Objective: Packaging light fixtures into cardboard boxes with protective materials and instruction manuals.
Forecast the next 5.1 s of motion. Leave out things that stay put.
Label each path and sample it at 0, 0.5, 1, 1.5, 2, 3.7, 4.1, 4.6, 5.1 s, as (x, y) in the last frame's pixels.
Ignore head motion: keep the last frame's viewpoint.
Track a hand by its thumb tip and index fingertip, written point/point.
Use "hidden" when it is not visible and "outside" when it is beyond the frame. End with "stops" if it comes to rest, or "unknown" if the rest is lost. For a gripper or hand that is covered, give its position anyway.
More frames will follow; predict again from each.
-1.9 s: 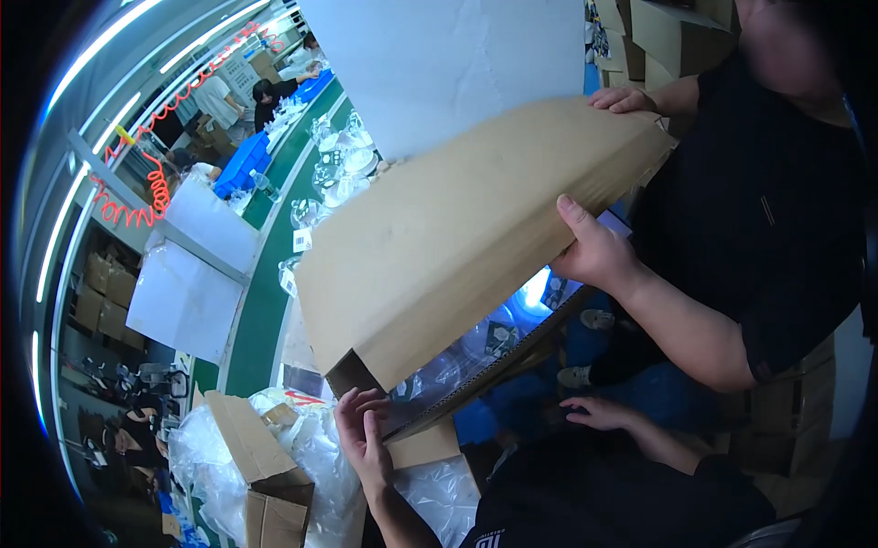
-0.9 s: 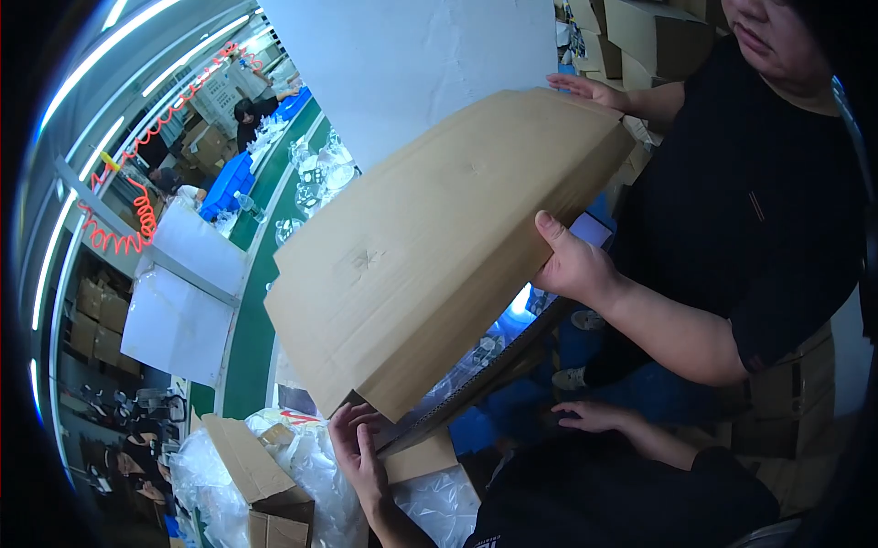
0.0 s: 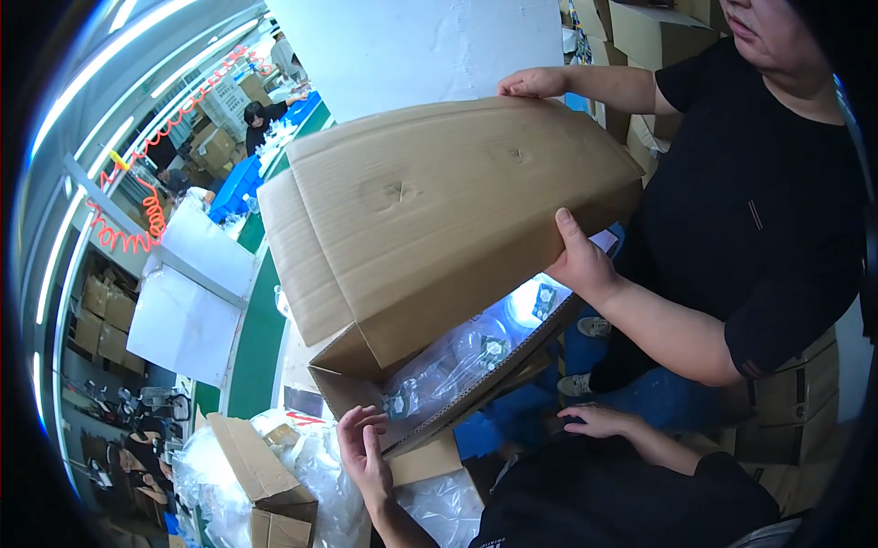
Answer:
left hand: (368, 424)/(359, 407) (371, 425)/(366, 409) (375, 422)/(374, 409) (377, 420)/(378, 409) (377, 420)/(379, 410) (372, 419)/(377, 409) (374, 419)/(378, 410) (381, 419)/(384, 411) (387, 419)/(389, 409)

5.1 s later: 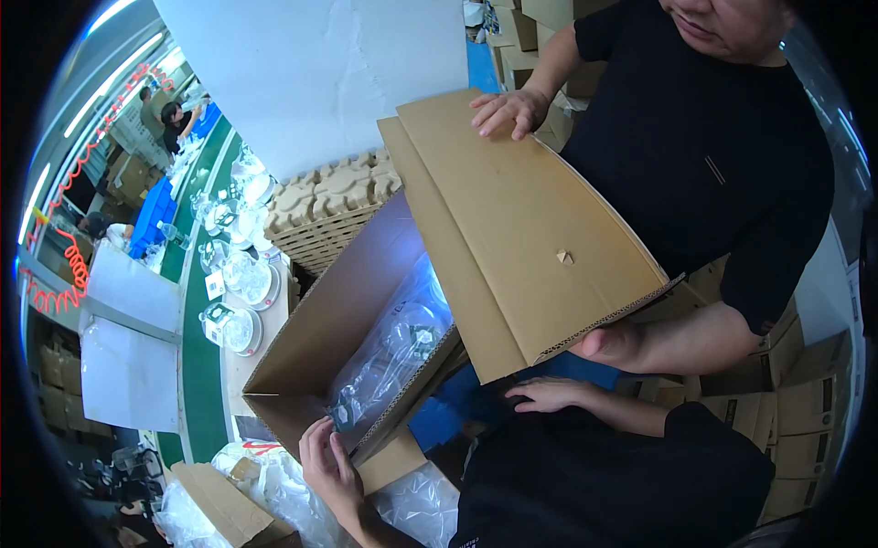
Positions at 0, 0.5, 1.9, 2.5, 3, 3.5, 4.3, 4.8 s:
left hand: (332, 436)/(331, 425) (330, 434)/(330, 425) (338, 434)/(335, 425) (340, 435)/(335, 426) (333, 438)/(329, 426) (269, 423)/(255, 404) (257, 420)/(250, 401) (252, 408)/(244, 385)
right hand: (516, 409)/(507, 394) (512, 413)/(503, 395) (578, 304)/(527, 325) (518, 412)/(509, 396) (525, 409)/(515, 393) (447, 382)/(435, 371) (266, 413)/(265, 406) (270, 412)/(269, 407)

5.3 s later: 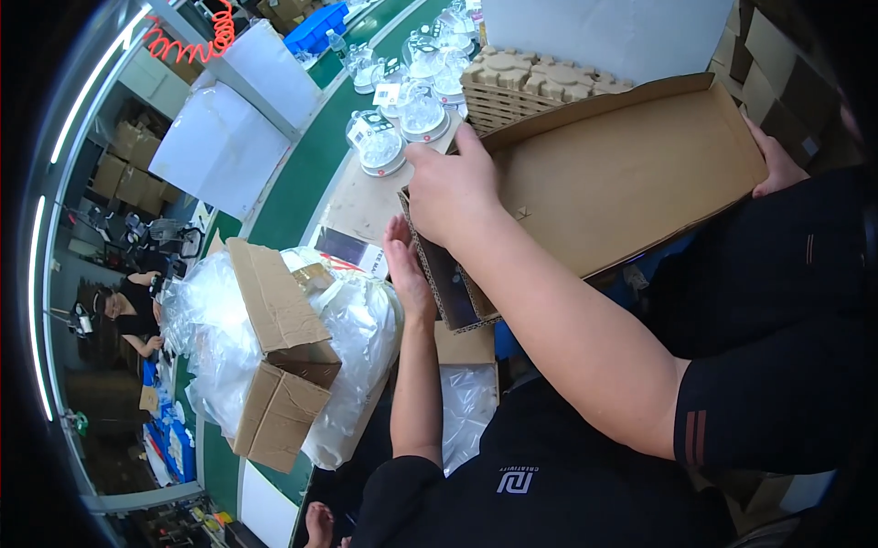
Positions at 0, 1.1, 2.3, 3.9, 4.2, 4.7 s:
left hand: (394, 239)/(396, 214) (406, 294)/(406, 262) (456, 284)/(425, 240) unknown
right hand: (432, 192)/(437, 184) (487, 191)/(471, 170) (488, 276)/(464, 248) (544, 215)/(544, 190) (533, 232)/(527, 204) (570, 209)/(564, 197)

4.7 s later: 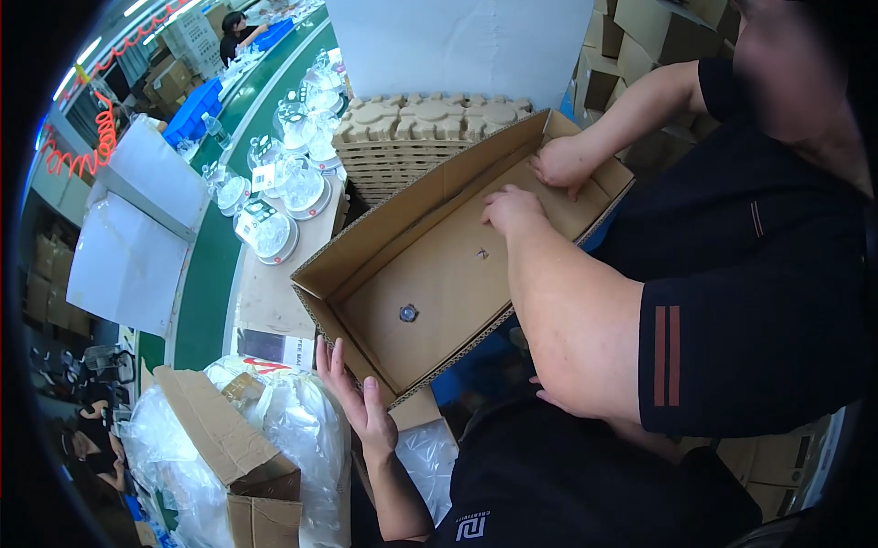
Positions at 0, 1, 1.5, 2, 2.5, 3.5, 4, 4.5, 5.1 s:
left hand: (368, 380)/(338, 341) (366, 390)/(336, 353) (367, 388)/(339, 351) (367, 382)/(333, 349) (358, 385)/(324, 359) (376, 394)/(340, 360) (374, 389)/(340, 357) stops
right hand: (460, 254)/(451, 243) (462, 254)/(458, 246) (432, 301)/(429, 297) (365, 347)/(368, 344) (384, 357)/(386, 353) (394, 318)/(396, 285) (395, 318)/(393, 283) (432, 308)/(431, 308) (534, 391)/(527, 375)

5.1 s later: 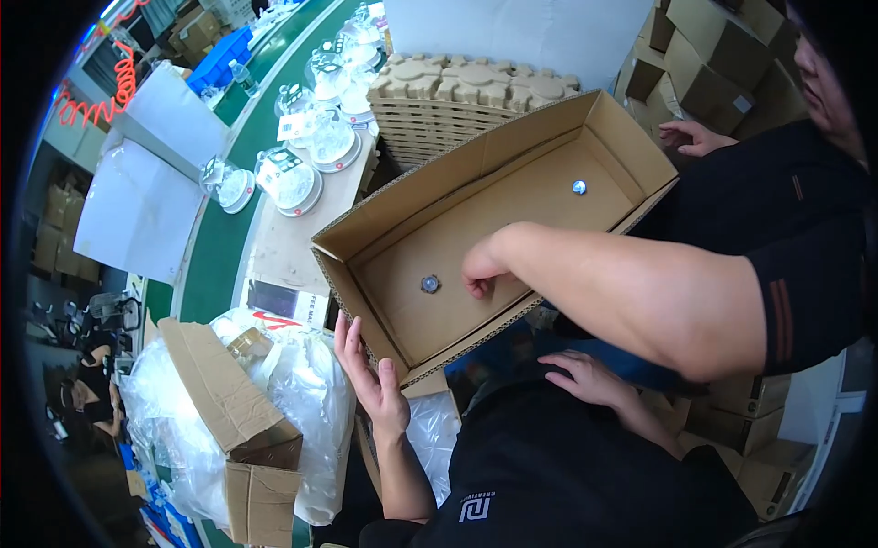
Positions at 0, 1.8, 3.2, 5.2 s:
right hand: (549, 377)/(544, 360) (552, 374)/(547, 357) (554, 373)/(549, 356) (566, 349)/(561, 338)

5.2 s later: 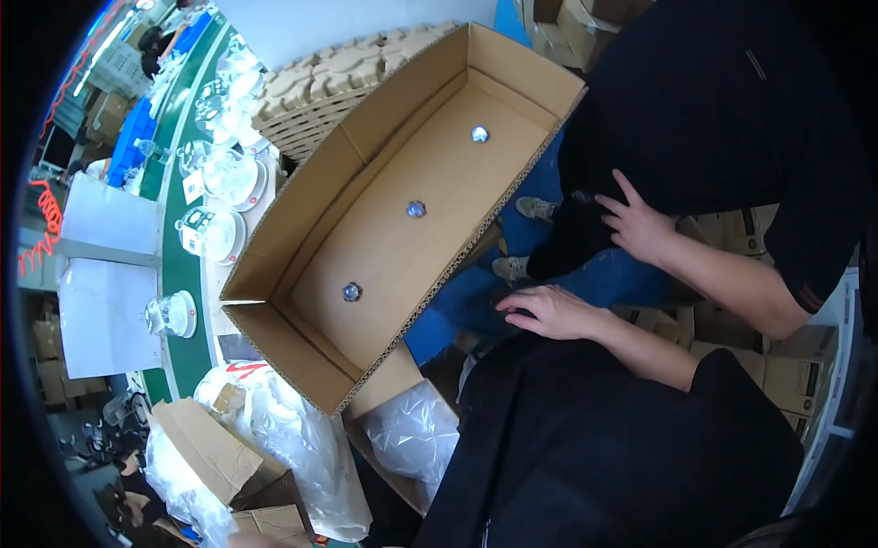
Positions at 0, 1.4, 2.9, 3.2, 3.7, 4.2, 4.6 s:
long open cardboard box: (401, 216) (401, 216) (401, 258) (432, 442) (421, 528) outside outside
right hand: (511, 319)/(505, 307) (534, 262)/(532, 252) (538, 61)/(537, 52) (513, 61)/(491, 49) (380, 406)/(382, 387) (266, 422)/(281, 426) (164, 353)/(158, 350)

